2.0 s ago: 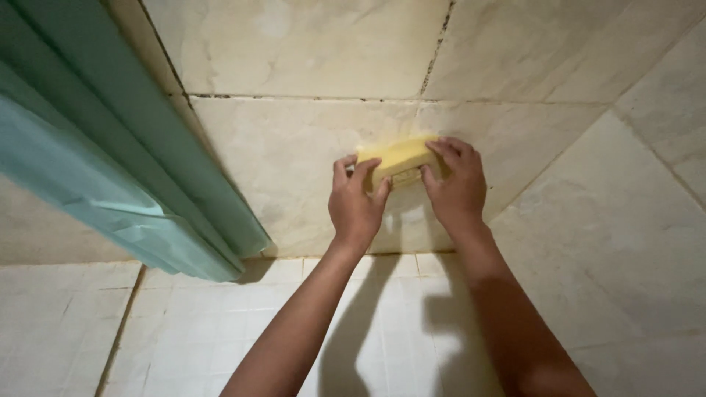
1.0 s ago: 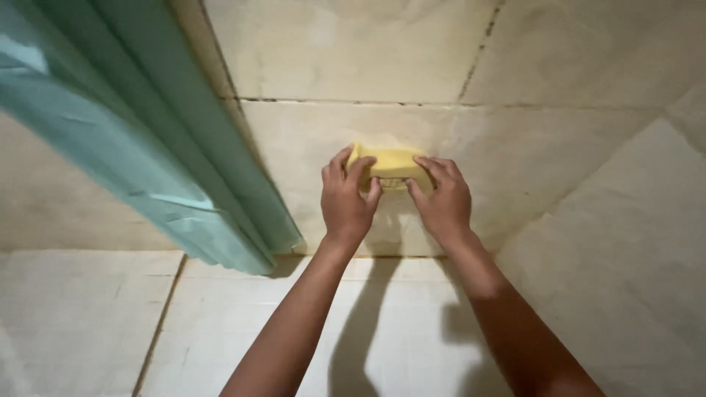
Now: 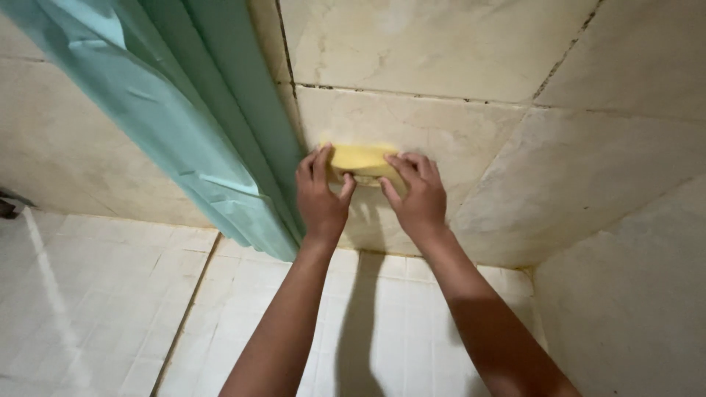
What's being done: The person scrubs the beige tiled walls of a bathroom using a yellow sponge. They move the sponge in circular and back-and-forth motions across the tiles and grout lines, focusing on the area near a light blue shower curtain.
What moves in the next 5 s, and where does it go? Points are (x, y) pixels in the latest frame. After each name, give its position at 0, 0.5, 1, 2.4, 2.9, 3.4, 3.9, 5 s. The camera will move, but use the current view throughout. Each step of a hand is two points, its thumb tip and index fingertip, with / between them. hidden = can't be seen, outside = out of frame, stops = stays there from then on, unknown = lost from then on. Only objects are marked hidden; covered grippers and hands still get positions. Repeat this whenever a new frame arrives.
yellow sponge: (363, 165) (359, 141) (365, 171) (450, 147) (448, 144) (458, 143) stops
left hand: (347, 174)/(328, 145) (344, 148)/(307, 112) (352, 180)/(329, 151) (430, 161)/(406, 127) (429, 161)/(410, 126) (437, 163)/(422, 123) (435, 159)/(422, 125) (435, 157)/(429, 120)
right hand: (384, 183)/(389, 156) (385, 161)/(395, 134) (388, 189)/(393, 167) (474, 162)/(487, 132) (473, 162)/(485, 131) (480, 162)/(487, 130) stops

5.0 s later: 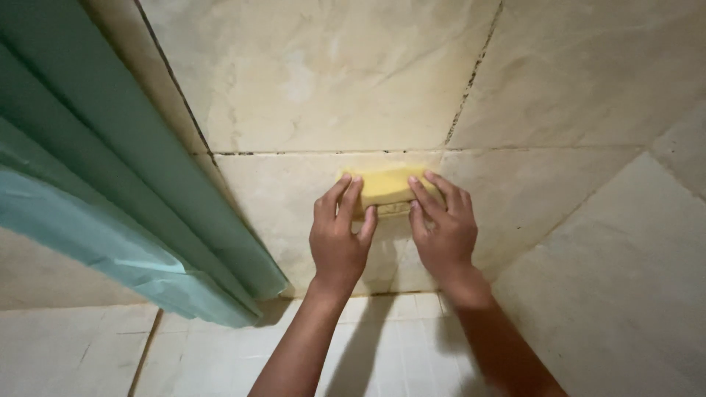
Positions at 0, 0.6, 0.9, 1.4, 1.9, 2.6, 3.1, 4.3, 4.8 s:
yellow sponge: (389, 193) (393, 191) (392, 208) (394, 218) (358, 259) (312, 253) (277, 245) (396, 218) (408, 209)
left hand: (370, 208)/(357, 177) (376, 210)/(367, 182) (375, 224)/(369, 195) (376, 233)/(372, 207) (332, 276)/(327, 260) (294, 295)/(283, 262) (281, 294)/(267, 265) (333, 269)/(323, 232) (326, 267)/(324, 229)
right hand: (415, 205)/(411, 179) (419, 208)/(415, 182) (417, 222)/(411, 194) (415, 233)/(413, 208) (380, 274)/(365, 248) (338, 264)/(322, 239) (304, 261)/(287, 232) (412, 240)/(418, 205) (419, 229)/(430, 192)

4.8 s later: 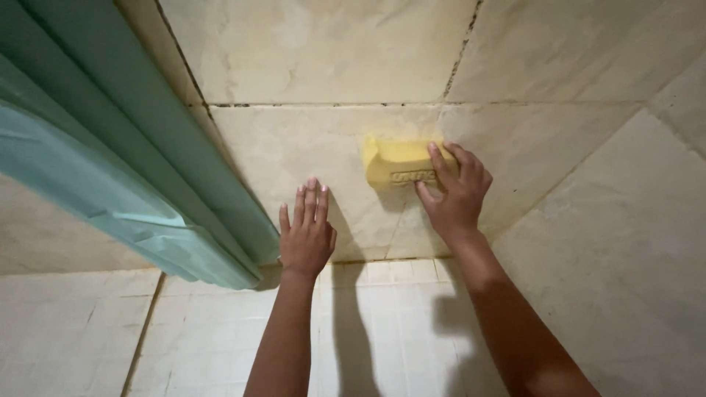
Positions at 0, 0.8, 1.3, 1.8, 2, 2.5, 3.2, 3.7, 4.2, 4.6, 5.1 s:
yellow sponge: (407, 164) (389, 184) (401, 160) (395, 155) (381, 202) (382, 187) (375, 185) (372, 189) (371, 190) (369, 188) (378, 191)
right hand: (418, 185)/(430, 146) (408, 199)/(409, 166) (416, 182)/(431, 143) (412, 176)/(425, 137) (401, 215)/(393, 183) (399, 204)/(398, 173) (392, 202)/(388, 170) (390, 206)/(383, 176) (391, 209)/(383, 178) (391, 204)/(387, 170) (398, 205)/(393, 173)

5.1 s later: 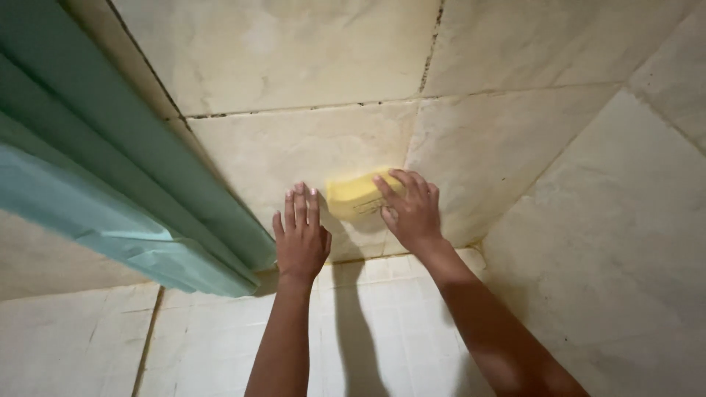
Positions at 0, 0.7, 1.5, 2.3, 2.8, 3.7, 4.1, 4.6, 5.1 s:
yellow sponge: (365, 194) (386, 222) (353, 181) (302, 173) (287, 195) (300, 233) (340, 245) (314, 241) (303, 226)
left hand: (318, 229)/(312, 190) (315, 231)/(310, 191) (304, 235)/(301, 195) (274, 248)/(254, 209) (260, 255)/(236, 215) (263, 262)/(245, 221) (259, 264)/(241, 222) (268, 262)/(250, 220) (267, 254)/(251, 215)
right hand: (387, 207)/(379, 175) (406, 229)/(395, 206) (374, 203)/(367, 172) (319, 196)/(315, 159) (308, 214)/(295, 182) (320, 242)/(302, 220) (359, 247)/(346, 236) (335, 242)/(323, 231) (324, 231)/(312, 212)

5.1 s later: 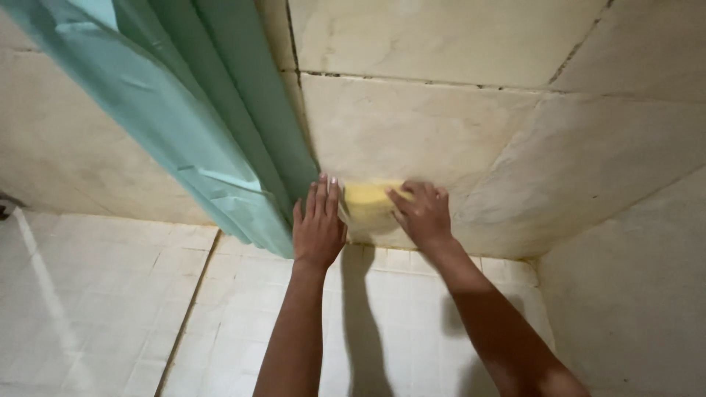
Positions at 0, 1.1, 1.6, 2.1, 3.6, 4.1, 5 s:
yellow sponge: (376, 200) (392, 165) (419, 179) (417, 181) (441, 174) (438, 173) (431, 210)
left hand: (337, 220)/(331, 178) (347, 214)/(343, 171) (367, 209)/(366, 165) (360, 208)/(364, 167) (376, 202)/(381, 162) (374, 206)/(381, 165) (371, 209)/(377, 170)
right hand: (395, 209)/(389, 188) (407, 188)/(408, 157) (436, 198)/(436, 172) (435, 197)/(430, 170) (459, 192)/(456, 166) (453, 191)/(453, 161) (447, 221)/(441, 198)

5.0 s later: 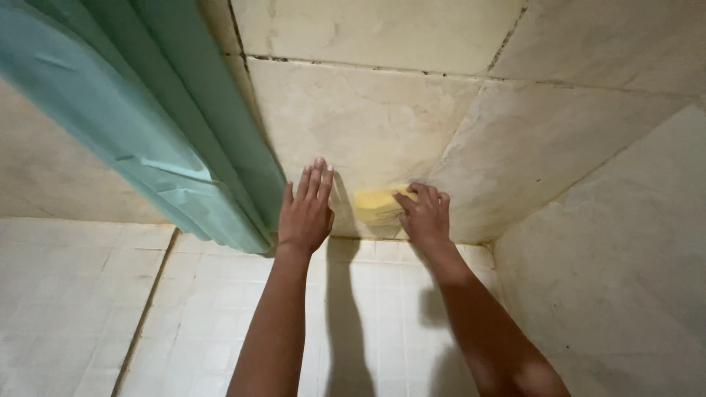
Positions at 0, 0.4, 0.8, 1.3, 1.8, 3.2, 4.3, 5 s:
yellow sponge: (385, 205) (381, 159) (377, 130) (341, 180) (343, 193) (418, 136) (445, 157) (432, 162)
left hand: (323, 207)/(327, 166) (318, 206)/(319, 164) (315, 211)/(313, 168) (292, 209)/(297, 168) (300, 209)/(305, 167) (342, 192)/(340, 157) (355, 199)/(365, 167) (352, 201)/(360, 167)
right hand: (401, 216)/(394, 193) (397, 179)/(400, 149) (388, 158)/(400, 119) (359, 197)/(352, 169) (360, 207)/(351, 184) (426, 168)/(444, 133) (454, 179)/(472, 142) (448, 182)/(455, 148)

